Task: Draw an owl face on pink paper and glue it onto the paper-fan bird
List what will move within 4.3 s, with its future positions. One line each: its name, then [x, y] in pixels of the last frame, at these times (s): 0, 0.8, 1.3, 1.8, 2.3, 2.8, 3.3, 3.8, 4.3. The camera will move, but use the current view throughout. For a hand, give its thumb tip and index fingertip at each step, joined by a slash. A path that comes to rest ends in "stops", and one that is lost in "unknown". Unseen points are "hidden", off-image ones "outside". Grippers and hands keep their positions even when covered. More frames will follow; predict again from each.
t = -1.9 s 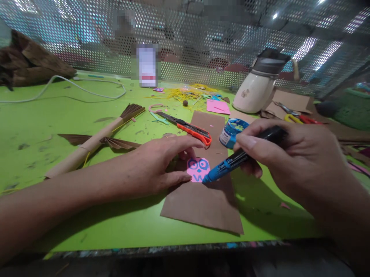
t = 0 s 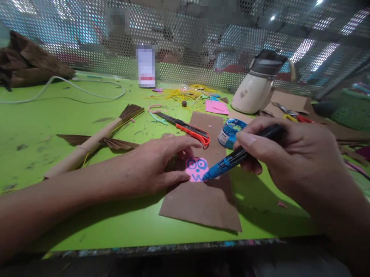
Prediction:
black marker with blue-painted tip: [243, 153] [242, 150] [237, 152] [240, 151] [244, 151] [239, 151] [235, 154] [240, 149] [234, 151]
right hand: [238, 137]/[247, 156] [237, 135]/[242, 155] [232, 139]/[238, 157] [235, 136]/[242, 156] [237, 134]/[242, 152] [234, 137]/[240, 155] [230, 140]/[233, 155] [235, 134]/[235, 148] [229, 135]/[232, 152]

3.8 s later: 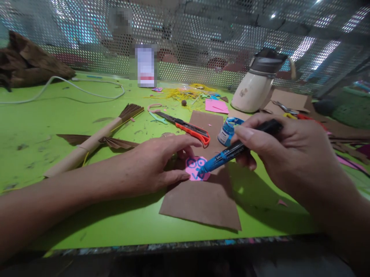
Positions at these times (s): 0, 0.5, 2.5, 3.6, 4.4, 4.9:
black marker with blue-painted tip: [239, 148] [234, 150] hidden [253, 119] [240, 120] [244, 119]
small blue paint jar: [230, 132] [230, 132] [230, 132] [230, 132] [230, 132] [240, 126]
left hand: [189, 173]/[202, 148] [189, 173]/[202, 147] [175, 158]/[193, 142] [167, 126]/[172, 119] [171, 121]/[160, 138] [176, 143]/[178, 138]

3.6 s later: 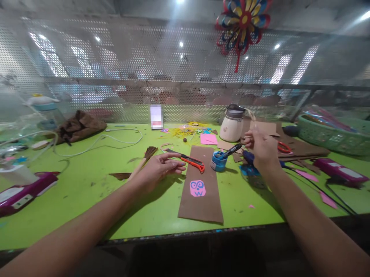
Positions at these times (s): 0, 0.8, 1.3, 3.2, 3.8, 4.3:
black marker with blue-painted tip: [233, 150] [228, 150] [229, 150] [214, 119] stops
small blue paint jar: [219, 162] [219, 162] [218, 159] [212, 124] stops
left hand: [180, 163]/[181, 157] [182, 160]/[176, 170] [186, 173]/[186, 169] [188, 186]/[189, 184] [194, 179]/[193, 175] [191, 190]/[194, 183]
right hand: [253, 125]/[246, 135] [235, 135]/[233, 140] [223, 166]/[217, 142] unknown

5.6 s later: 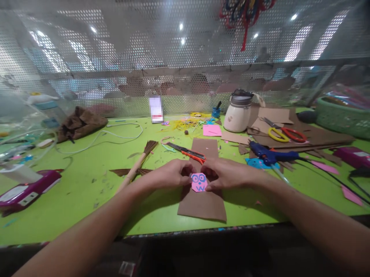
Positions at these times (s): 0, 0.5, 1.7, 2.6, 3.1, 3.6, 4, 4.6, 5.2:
pink paper owl face: [199, 182] [198, 177] [196, 175] stops
brown paper-fan bird: [135, 168] [135, 168] [135, 168] [117, 153] [185, 157] [189, 155] [185, 138] [192, 141] [179, 135]
left hand: [192, 182]/[195, 180] [195, 176]/[200, 169] [131, 169]/[124, 172] [111, 168]/[110, 175] [177, 173]/[175, 179] [191, 163]/[199, 166] [189, 143]/[196, 150] [190, 155]/[188, 164] [181, 145]/[179, 155]
right hand: [205, 189]/[206, 180] [206, 184]/[208, 182] [203, 174]/[210, 176] [202, 154]/[210, 162] [195, 126]/[189, 137] [192, 125]/[189, 136] [205, 114]/[191, 131] [243, 84]/[232, 95] [220, 110]/[220, 113]

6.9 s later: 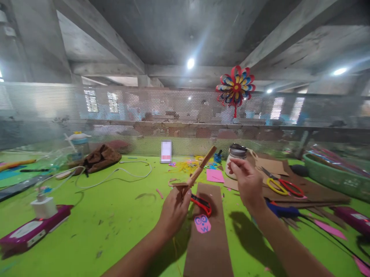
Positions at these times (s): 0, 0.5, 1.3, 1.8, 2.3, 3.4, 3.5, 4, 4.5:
brown paper-fan bird: [191, 183] [202, 188] [191, 184] [190, 184] [191, 185] [178, 176] [178, 177] [176, 177] [172, 175]
left hand: [192, 193]/[193, 189] [196, 201]/[196, 199] [194, 196]/[196, 201] [198, 193]/[196, 200] [203, 193]/[201, 203] [185, 178]/[195, 181] [185, 179]/[195, 182] [182, 176]/[191, 180] [179, 176]/[188, 180]
right hand: [231, 164]/[231, 161] [240, 158]/[239, 166] [206, 184]/[209, 184] [204, 187]/[205, 184] [200, 188]/[200, 186] [190, 211]/[184, 194] [187, 217]/[182, 207] [186, 210]/[188, 214] [182, 232]/[188, 234]

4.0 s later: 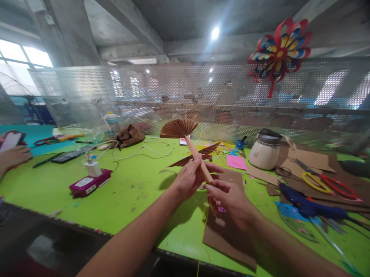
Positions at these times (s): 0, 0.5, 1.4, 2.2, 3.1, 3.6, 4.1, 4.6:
brown paper-fan bird: [196, 155] [193, 153] [193, 152] [205, 157] [201, 154] [217, 164] [218, 167] [207, 159]
left hand: [202, 155]/[212, 160] [200, 154]/[209, 160] [199, 153]/[201, 160] [213, 160]/[217, 166] [208, 159]/[205, 169] [221, 174]/[216, 182] [224, 176]/[219, 184] [214, 164]/[216, 171]
right hand: [206, 187]/[207, 191] [200, 205]/[206, 208] [210, 193]/[209, 198] [208, 187]/[208, 188] [222, 172]/[228, 187] [244, 153]/[238, 154] [260, 145]/[250, 154] [207, 184]/[201, 180]

